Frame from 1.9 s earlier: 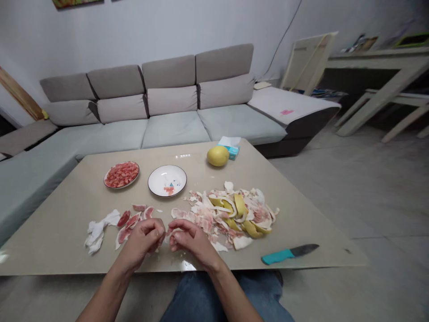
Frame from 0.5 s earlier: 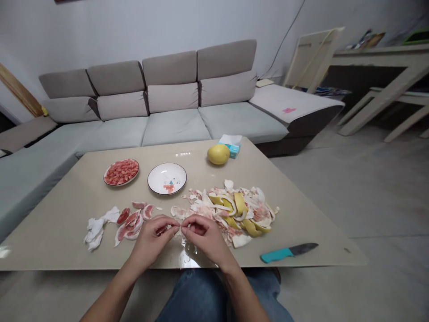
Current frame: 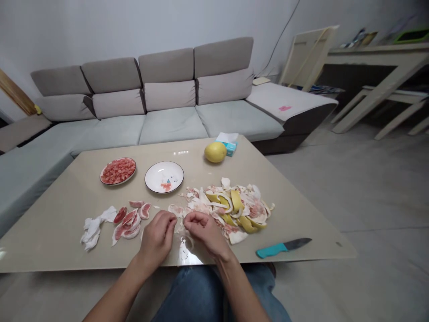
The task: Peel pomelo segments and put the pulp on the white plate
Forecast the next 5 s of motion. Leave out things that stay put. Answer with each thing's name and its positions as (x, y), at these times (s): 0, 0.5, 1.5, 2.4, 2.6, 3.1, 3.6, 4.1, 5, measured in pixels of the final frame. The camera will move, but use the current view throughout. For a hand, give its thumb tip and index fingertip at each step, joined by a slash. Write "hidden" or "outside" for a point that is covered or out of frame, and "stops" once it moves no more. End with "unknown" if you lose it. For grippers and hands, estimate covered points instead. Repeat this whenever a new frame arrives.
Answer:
pink pomelo segment: (182, 221) (170, 226) (165, 236) (161, 237) (165, 240) (170, 235) (167, 244) (168, 240) (170, 241)
small bit of pomelo pulp: hidden (204, 213) (173, 175) (169, 172) stops
left hand: (171, 220)/(176, 222) (179, 224)/(178, 230) (170, 233)/(174, 236) (160, 211)/(179, 214) (155, 210)/(175, 208) (158, 216)/(167, 201) (154, 216)/(167, 207) (164, 222)/(175, 222) (173, 247)/(176, 237)
right hand: (184, 224)/(187, 226) (206, 209)/(203, 208) (169, 170)/(169, 169) (197, 216)/(192, 204) (189, 222)/(184, 213) (175, 236)/(169, 225) (171, 247)/(165, 240) (175, 242)/(169, 238) (177, 242)/(171, 236)

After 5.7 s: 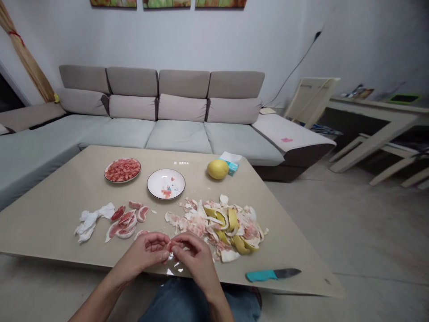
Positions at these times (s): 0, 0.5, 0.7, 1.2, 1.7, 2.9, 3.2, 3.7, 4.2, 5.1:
pink pomelo segment: (170, 246) (173, 249) (172, 250) (172, 248) (171, 247) (178, 244) (176, 243) (177, 242) (179, 240) (174, 242)
left hand: (172, 253)/(173, 245) (173, 253)/(173, 251) (171, 253)/(173, 251) (169, 251)/(170, 248) (165, 245)/(167, 243) (175, 243)/(181, 243) (173, 244)/(178, 247) (168, 239)/(170, 244) (171, 237)/(174, 232) (174, 237)/(173, 242)
right hand: (173, 245)/(172, 243) (178, 243)/(174, 248) (178, 244)/(175, 251) (177, 242)/(173, 245) (184, 242)/(180, 241) (181, 237)/(179, 240) (177, 242)/(177, 237) (182, 243)/(182, 236) (178, 241)/(181, 228) (177, 241)/(175, 238)

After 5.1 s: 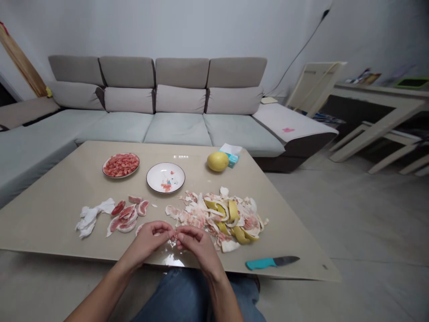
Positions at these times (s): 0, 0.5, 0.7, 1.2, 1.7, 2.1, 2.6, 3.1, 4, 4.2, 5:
pink pomelo segment: (174, 235) (181, 231) (183, 230) (183, 226) (176, 229) (175, 233) (174, 231) (174, 232) (171, 233) (172, 235) (166, 230)
left hand: (174, 231)/(174, 235) (170, 227)/(170, 231) (170, 205)/(169, 207) (170, 187)/(169, 190) (176, 233)/(175, 233) (174, 234)/(175, 234) (172, 234)/(174, 232) (174, 234)/(175, 233) (170, 236)/(172, 233) (170, 238)/(172, 237) (168, 228)/(166, 230)
right hand: (177, 235)/(176, 231) (187, 229)/(183, 225) (187, 228)/(184, 225) (185, 224)/(183, 221) (176, 233)/(175, 226) (174, 234)/(173, 233) (178, 235)/(176, 225) (177, 233)/(173, 233) (179, 238)/(173, 233) (180, 237)/(175, 235) (186, 231)/(184, 235)

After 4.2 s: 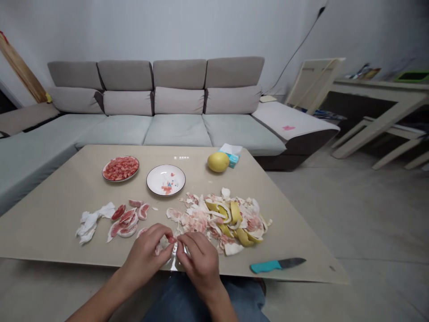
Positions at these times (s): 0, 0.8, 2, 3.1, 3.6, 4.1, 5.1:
pink pomelo segment: (174, 240) (167, 235) (156, 226) (172, 243) (161, 243) (152, 242) (152, 244)
left hand: (171, 243)/(173, 242) (169, 233)/(167, 235) (157, 224)/(157, 212) (169, 238)/(172, 233) (160, 233)/(163, 237) (156, 245)/(154, 232) (155, 247)/(153, 240)
right hand: (182, 242)/(176, 241) (187, 235)/(185, 240) (163, 232)/(165, 222) (181, 233)/(178, 242) (168, 241)/(163, 242) (163, 246)/(155, 244) (159, 242)/(156, 246)

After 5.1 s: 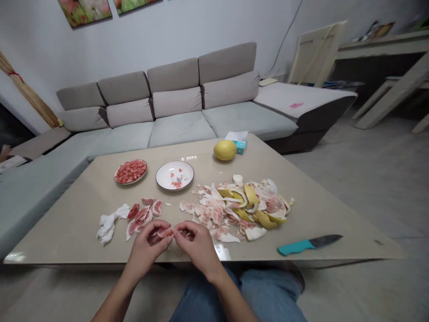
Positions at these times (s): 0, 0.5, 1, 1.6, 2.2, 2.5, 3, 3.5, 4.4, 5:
left hand: (171, 234)/(168, 229) (169, 231)/(168, 228) (170, 233)/(172, 227) (170, 233)/(172, 228) (170, 233)/(173, 228) (168, 232)/(171, 227) (161, 224)/(162, 219) (171, 231)/(174, 225) (166, 227)/(166, 223) (168, 228)/(167, 219)
right hand: (174, 230)/(172, 234) (173, 230)/(173, 236) (171, 226)/(171, 231) (171, 229)/(172, 235) (173, 231)/(171, 237) (176, 229)/(175, 237) (178, 225)/(178, 231) (177, 222)/(177, 226) (195, 222)/(187, 212) (176, 229)/(172, 229)

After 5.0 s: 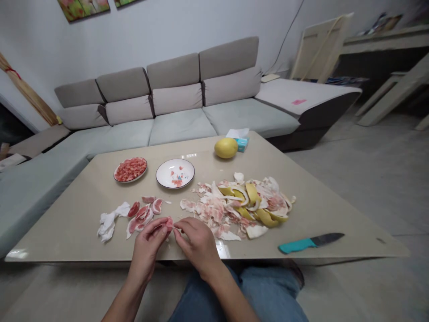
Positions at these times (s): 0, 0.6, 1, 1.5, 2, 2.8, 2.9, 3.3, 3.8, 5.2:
pink pomelo segment: (169, 224) (171, 228) (169, 230) (171, 233) (170, 231) (163, 233) stops
left hand: (169, 227)/(167, 218) (174, 231)/(172, 223) (173, 233)/(175, 223) (175, 234)/(173, 224) (176, 235)/(170, 224) (170, 237)/(168, 227) (171, 238)/(168, 225) (170, 240)/(168, 230) (167, 236)/(166, 232) (164, 234)/(164, 233)
right hand: (177, 228)/(172, 227) (179, 228)/(176, 233) (179, 230)/(177, 235) (182, 229)/(177, 227) (177, 228)/(172, 232) (189, 219)/(185, 223) (189, 220)/(190, 228) (177, 229)/(176, 220) (169, 241)/(167, 232) (165, 240)/(165, 234)

